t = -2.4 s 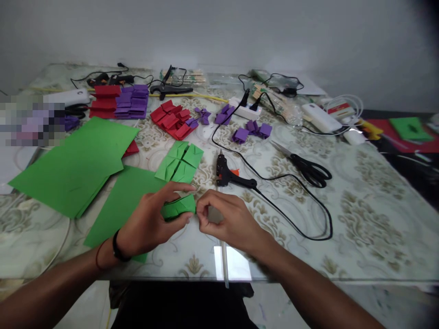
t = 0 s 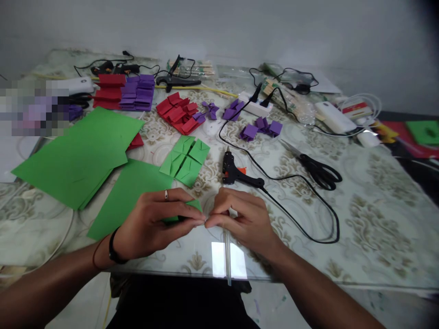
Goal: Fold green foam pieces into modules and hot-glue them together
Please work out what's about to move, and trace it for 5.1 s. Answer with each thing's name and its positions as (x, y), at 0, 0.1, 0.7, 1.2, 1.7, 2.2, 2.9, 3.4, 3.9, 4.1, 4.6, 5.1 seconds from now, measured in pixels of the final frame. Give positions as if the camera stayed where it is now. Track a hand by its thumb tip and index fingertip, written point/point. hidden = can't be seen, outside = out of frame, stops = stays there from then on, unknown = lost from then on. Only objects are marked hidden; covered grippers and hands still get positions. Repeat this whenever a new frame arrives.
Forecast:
small folded green module: (187, 211) (188, 212) (186, 217) (185, 218) (182, 216) (185, 221) (186, 216) (186, 208) (187, 211) (187, 212) (189, 206) (197, 211)
left hand: (201, 220)/(207, 223) (202, 222)/(206, 225) (197, 223)/(203, 230) (194, 222)/(200, 230) (194, 219)/(199, 226) (200, 226)/(204, 233) (197, 221)/(197, 227) (202, 209)/(200, 215) (199, 205)/(205, 209) (197, 206)/(203, 203) (192, 203)/(200, 194) (188, 186)/(196, 173)
right hand: (199, 218)/(213, 224) (199, 218)/(213, 224) (198, 220)/(211, 226) (197, 218)/(212, 225) (200, 216)/(213, 225) (199, 221)/(214, 226) (233, 268)/(222, 230) (203, 212)/(200, 212) (227, 192)/(223, 200) (276, 154)/(269, 169) (239, 175)/(236, 161) (242, 179)/(238, 166)

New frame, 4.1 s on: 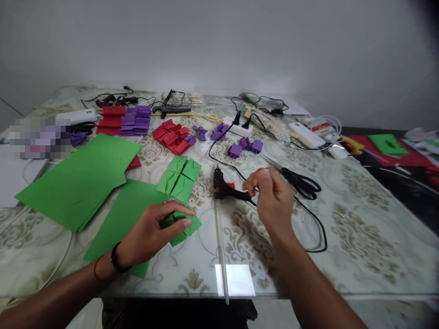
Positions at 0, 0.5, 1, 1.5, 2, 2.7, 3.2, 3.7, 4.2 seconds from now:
small folded green module: (182, 227) (185, 221) (193, 227) stops
black hot glue gun: (225, 188) (223, 187) (224, 183) (236, 179) (222, 188) (213, 196) (218, 199) stops
left hand: (191, 220)/(196, 217) (187, 219)/(194, 209) (183, 202)/(190, 190) (183, 208)/(189, 187) (178, 217)/(186, 199) (181, 217)/(187, 202) stops
right hand: (254, 172)/(251, 184) (230, 190)/(226, 177) (233, 193)/(228, 182) (231, 185)/(235, 188) (210, 192)/(216, 199) (199, 196)/(208, 200) (203, 199)/(212, 202) stops

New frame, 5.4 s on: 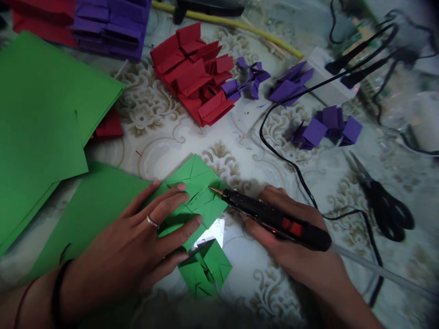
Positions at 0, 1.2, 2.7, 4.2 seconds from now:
black hot glue gun: (276, 220) (293, 216) (290, 217) (275, 243)
left hand: (183, 244)/(199, 226) (180, 245)/(199, 222) (177, 238)/(190, 210) (178, 238)/(191, 211)
right hand: (246, 211)/(266, 228) (257, 209)/(281, 226) (259, 210)/(286, 228) (246, 232)/(266, 246)

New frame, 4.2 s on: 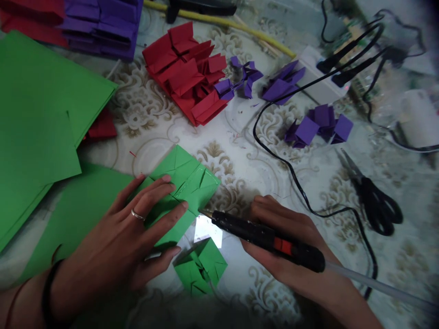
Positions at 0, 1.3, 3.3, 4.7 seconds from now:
black hot glue gun: (268, 240) (241, 229) hidden (258, 203)
left hand: (174, 237)/(186, 210) (175, 240)/(178, 216) (174, 239)/(186, 218) (175, 241)/(186, 220)
right hand: (240, 230)/(259, 243) (217, 218)/(232, 237) unknown

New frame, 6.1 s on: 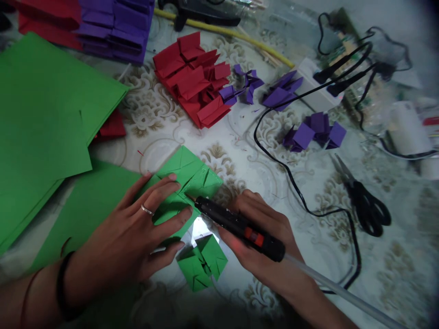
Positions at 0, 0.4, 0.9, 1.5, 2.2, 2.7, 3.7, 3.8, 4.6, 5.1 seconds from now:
small folded green module: (202, 262) (202, 262) (202, 262) (202, 262) (202, 262) (202, 262) (190, 262) (187, 268) (250, 245) (211, 224)
panel of joined green modules: (180, 189) (180, 189) (180, 189) (180, 189) (180, 189) (180, 189) (176, 197) (177, 198) (186, 246) (188, 246)
black hot glue gun: (240, 228) (252, 227) (270, 222) (282, 217) (278, 218) (352, 211) (306, 205) stops
left hand: (178, 235)/(190, 215) (179, 234)/(190, 214) (177, 234)/(190, 215) (177, 234)/(189, 215) (177, 234)/(188, 214) (177, 232)/(189, 213) (178, 243)/(186, 215) (177, 243)/(185, 218) (184, 290)/(192, 261) (182, 276)/(192, 259)
right hand: (221, 222)/(241, 235) (229, 217)/(249, 234) (246, 214)/(268, 232) (254, 208)/(280, 227) (252, 211)/(270, 227) (303, 199)/(292, 212) (195, 277)/(193, 274) (197, 281)/(195, 288) (278, 273)/(271, 286) (231, 237)/(225, 253)

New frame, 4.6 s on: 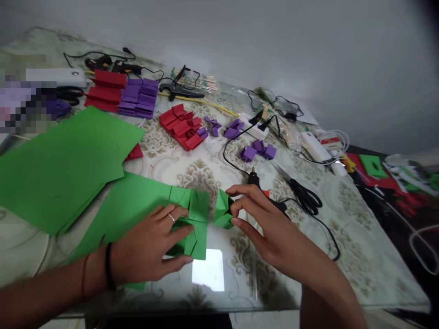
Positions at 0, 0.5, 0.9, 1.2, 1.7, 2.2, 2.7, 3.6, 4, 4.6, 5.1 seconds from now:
small folded green module: (224, 209) (202, 206) (198, 205) (197, 204) (197, 205) (197, 205) (196, 205) (200, 202) stops
left hand: (188, 252)/(192, 234) (186, 243)/(192, 233) (186, 243)/(191, 235) (186, 240)/(192, 233) (186, 240)/(192, 232) (186, 241)/(193, 232) (185, 241)/(192, 232) (192, 214)/(200, 198) (195, 212)/(201, 200) (193, 213)/(202, 201) (191, 212)/(198, 190)
right hand: (236, 215)/(233, 223) (214, 209)/(211, 219) (208, 208)/(206, 218) (208, 208)/(206, 217) (209, 208)/(205, 216) (210, 208)/(205, 217) (210, 208)/(203, 216) (211, 223)/(195, 212) (212, 217)/(202, 214) (211, 214)/(203, 215) (212, 212)/(204, 205)

